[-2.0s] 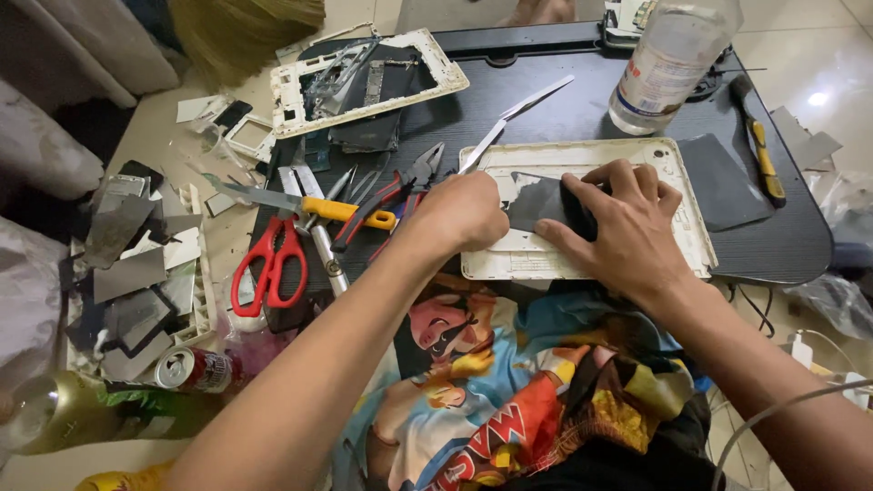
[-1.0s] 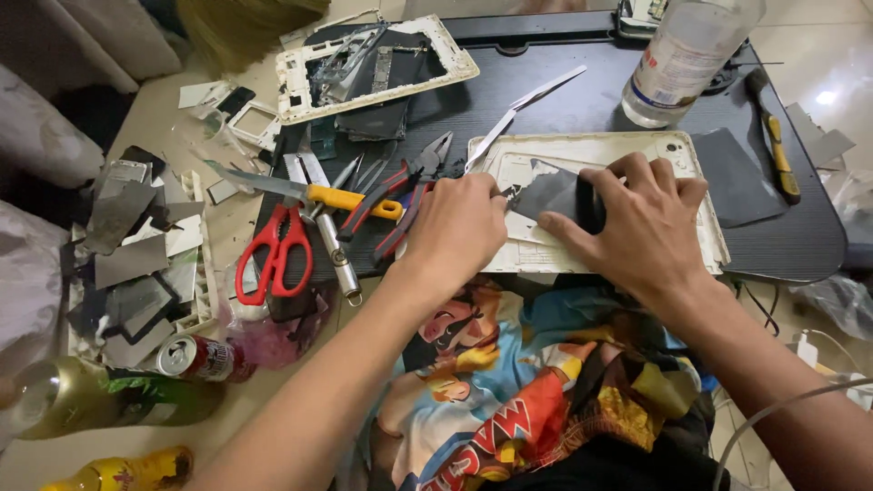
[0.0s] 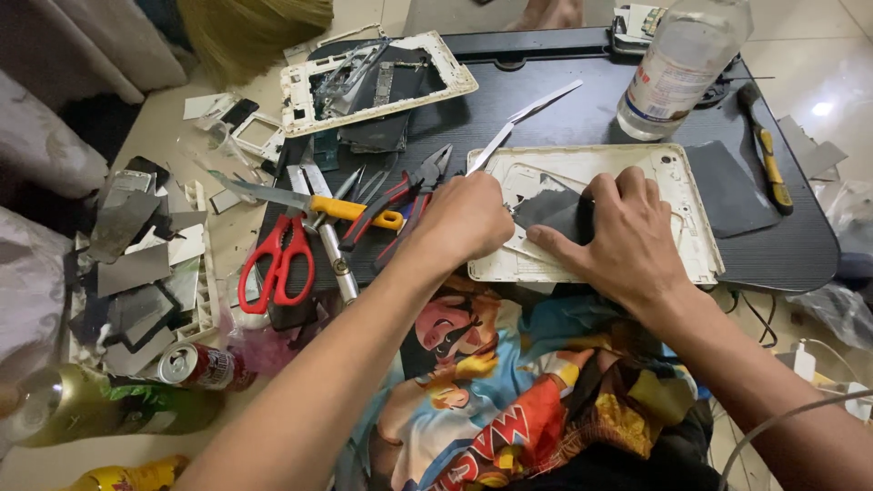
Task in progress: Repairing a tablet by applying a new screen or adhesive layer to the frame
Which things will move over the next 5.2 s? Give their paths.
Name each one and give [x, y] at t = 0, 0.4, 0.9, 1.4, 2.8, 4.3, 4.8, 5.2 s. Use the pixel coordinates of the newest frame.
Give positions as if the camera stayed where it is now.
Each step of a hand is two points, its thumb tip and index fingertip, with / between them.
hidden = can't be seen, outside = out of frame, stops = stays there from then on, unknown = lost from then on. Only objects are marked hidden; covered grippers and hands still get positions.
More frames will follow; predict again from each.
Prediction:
left hand: [488, 216]/[485, 216] [496, 228]/[505, 222] [492, 221]/[486, 228] [503, 223]/[492, 224] [492, 222]/[485, 225] [500, 215]/[493, 221] [502, 228]/[503, 220] [490, 218]/[485, 223]
right hand: [533, 232]/[597, 205] [536, 231]/[595, 207] [532, 234]/[595, 204] [534, 235]/[593, 207] [533, 231]/[593, 204] [554, 215]/[589, 199] stops

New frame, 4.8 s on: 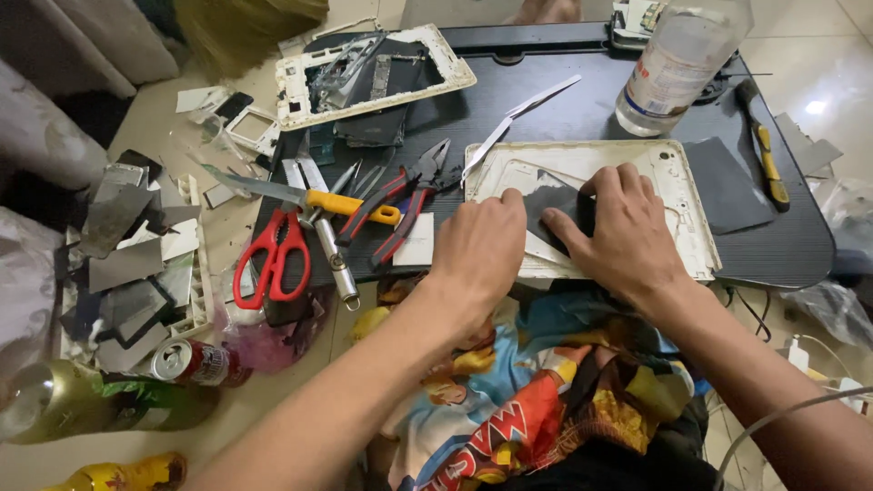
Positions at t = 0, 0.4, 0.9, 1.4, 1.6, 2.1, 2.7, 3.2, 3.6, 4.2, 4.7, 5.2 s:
left hand: [499, 224]/[501, 215] [488, 213]/[482, 219] [502, 214]/[494, 218] [512, 230]/[516, 213] [497, 220]/[494, 217] [500, 215]/[492, 221] [509, 231]/[511, 221] [502, 216]/[491, 220] [514, 229]/[505, 222] [505, 212]/[503, 222] [504, 215]/[504, 219] [498, 215]/[498, 226]
right hand: [551, 210]/[588, 197] [552, 209]/[589, 195] [550, 211]/[588, 196] [553, 210]/[591, 197] [551, 213]/[590, 199] [553, 212]/[591, 196] [553, 211]/[590, 198] [555, 210]/[591, 197] [554, 213]/[592, 198] [557, 211]/[588, 188] [534, 220]/[518, 195] [526, 217]/[518, 201]

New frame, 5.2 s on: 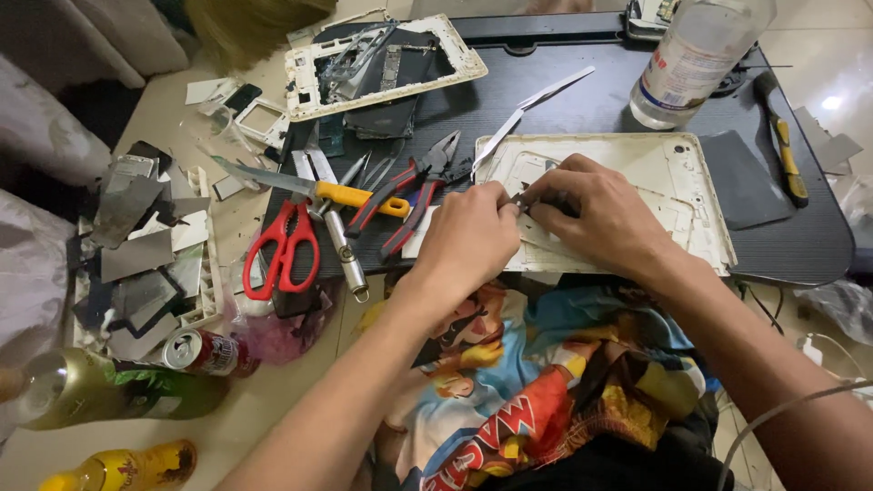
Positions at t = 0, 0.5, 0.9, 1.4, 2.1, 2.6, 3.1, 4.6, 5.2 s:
tiny screen scrap: hidden [533, 204] [586, 167] [741, 158] [739, 165] [737, 172] stops
left hand: [506, 208]/[507, 219] [502, 204]/[499, 214] [500, 206]/[489, 214] [501, 207]/[494, 219] [507, 198]/[497, 214] [507, 205]/[493, 208] [508, 201]/[493, 209] [510, 203]/[497, 216] [504, 215]/[509, 207]
right hand: [535, 210]/[527, 194] [538, 207]/[533, 196] [591, 172]/[589, 168] [755, 160]/[743, 152] [642, 180]/[657, 162] [550, 228]/[588, 176] [551, 230]/[585, 182] [550, 231]/[583, 179] [555, 239]/[580, 182]

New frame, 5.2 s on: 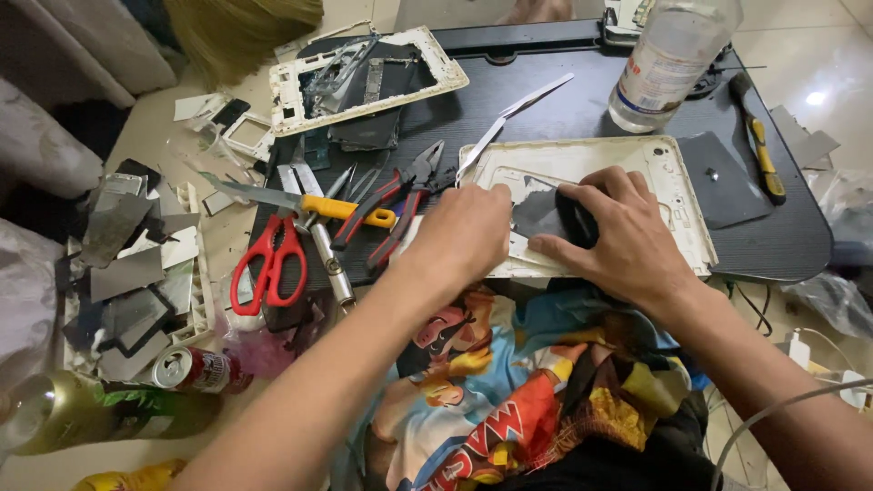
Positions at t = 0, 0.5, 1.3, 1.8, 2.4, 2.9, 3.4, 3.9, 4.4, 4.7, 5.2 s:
small razor blade: hidden [493, 187] [487, 205] [490, 204] [493, 203] [493, 208] [495, 208] hidden hidden hidden hidden
tiny screen scrap: hidden hidden [504, 203] [668, 141] [720, 172] [711, 180] stops
left hand: [486, 222]/[491, 214] [486, 191]/[479, 207] [475, 209]/[476, 223] [486, 210]/[473, 223] [494, 210]/[481, 220] [485, 214]/[477, 229] [488, 217]/[476, 231] [491, 213]/[481, 220] [484, 225]/[488, 220] [489, 218]/[478, 221] [486, 222]/[487, 226]
right hand: [536, 244]/[560, 187] [533, 245]/[558, 189] [513, 202]/[512, 196] [672, 147]/[678, 140] [730, 164]/[728, 158] [551, 213]/[579, 173] [528, 235]/[561, 185] stops

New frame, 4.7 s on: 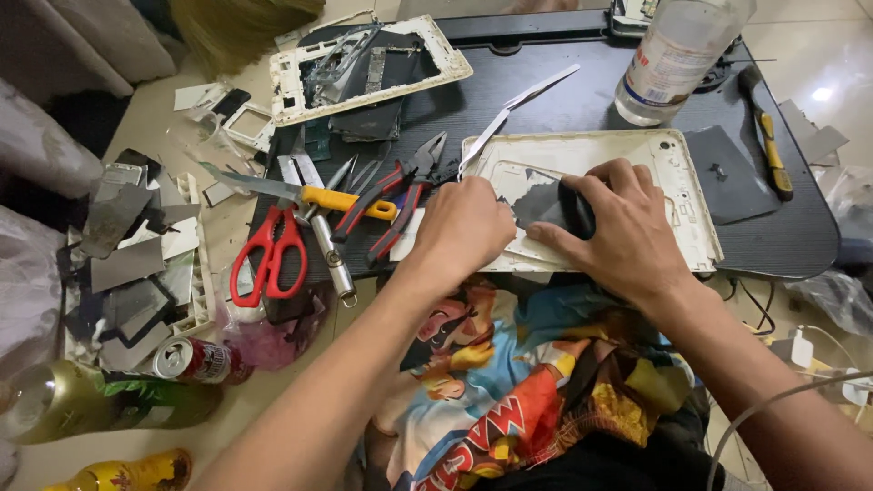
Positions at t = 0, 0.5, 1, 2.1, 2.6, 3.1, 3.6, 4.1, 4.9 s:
dark glass screen panel: [573, 214] [574, 216] [574, 215] [570, 208] [590, 216] [593, 225] [586, 210] [592, 194] [557, 240]
small razor blade: hidden hidden hidden [510, 195] [493, 175] [514, 216] [511, 244] [491, 229] [495, 207]
small off-white cover plate: [573, 224] [573, 224] [573, 224] [573, 224] [573, 224] [557, 206] [575, 145] [566, 140] [566, 140]
left hand: [493, 212]/[481, 215] [489, 216]/[490, 220] [494, 217]/[482, 219] [503, 199]/[497, 206] [479, 178]/[482, 190] [503, 215]/[499, 233] [495, 242]/[488, 261] [477, 230]/[473, 250] [482, 211]/[478, 223]
right hand: [534, 232]/[566, 180] [533, 232]/[565, 180] [534, 232]/[565, 180] [528, 218]/[584, 184] [591, 162]/[603, 195] [601, 173]/[616, 211] [594, 161]/[631, 193] [605, 134]/[619, 174] [514, 253]/[569, 210]

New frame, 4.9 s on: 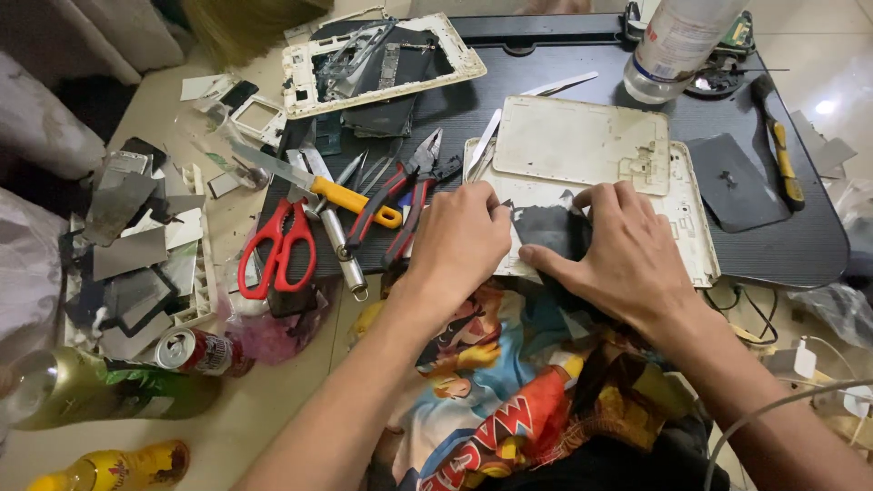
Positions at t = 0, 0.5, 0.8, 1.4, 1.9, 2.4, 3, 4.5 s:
dark glass screen panel: [570, 241] [567, 221] [569, 219] stops
right hand: [526, 253]/[582, 212] [543, 233]/[553, 193] stops

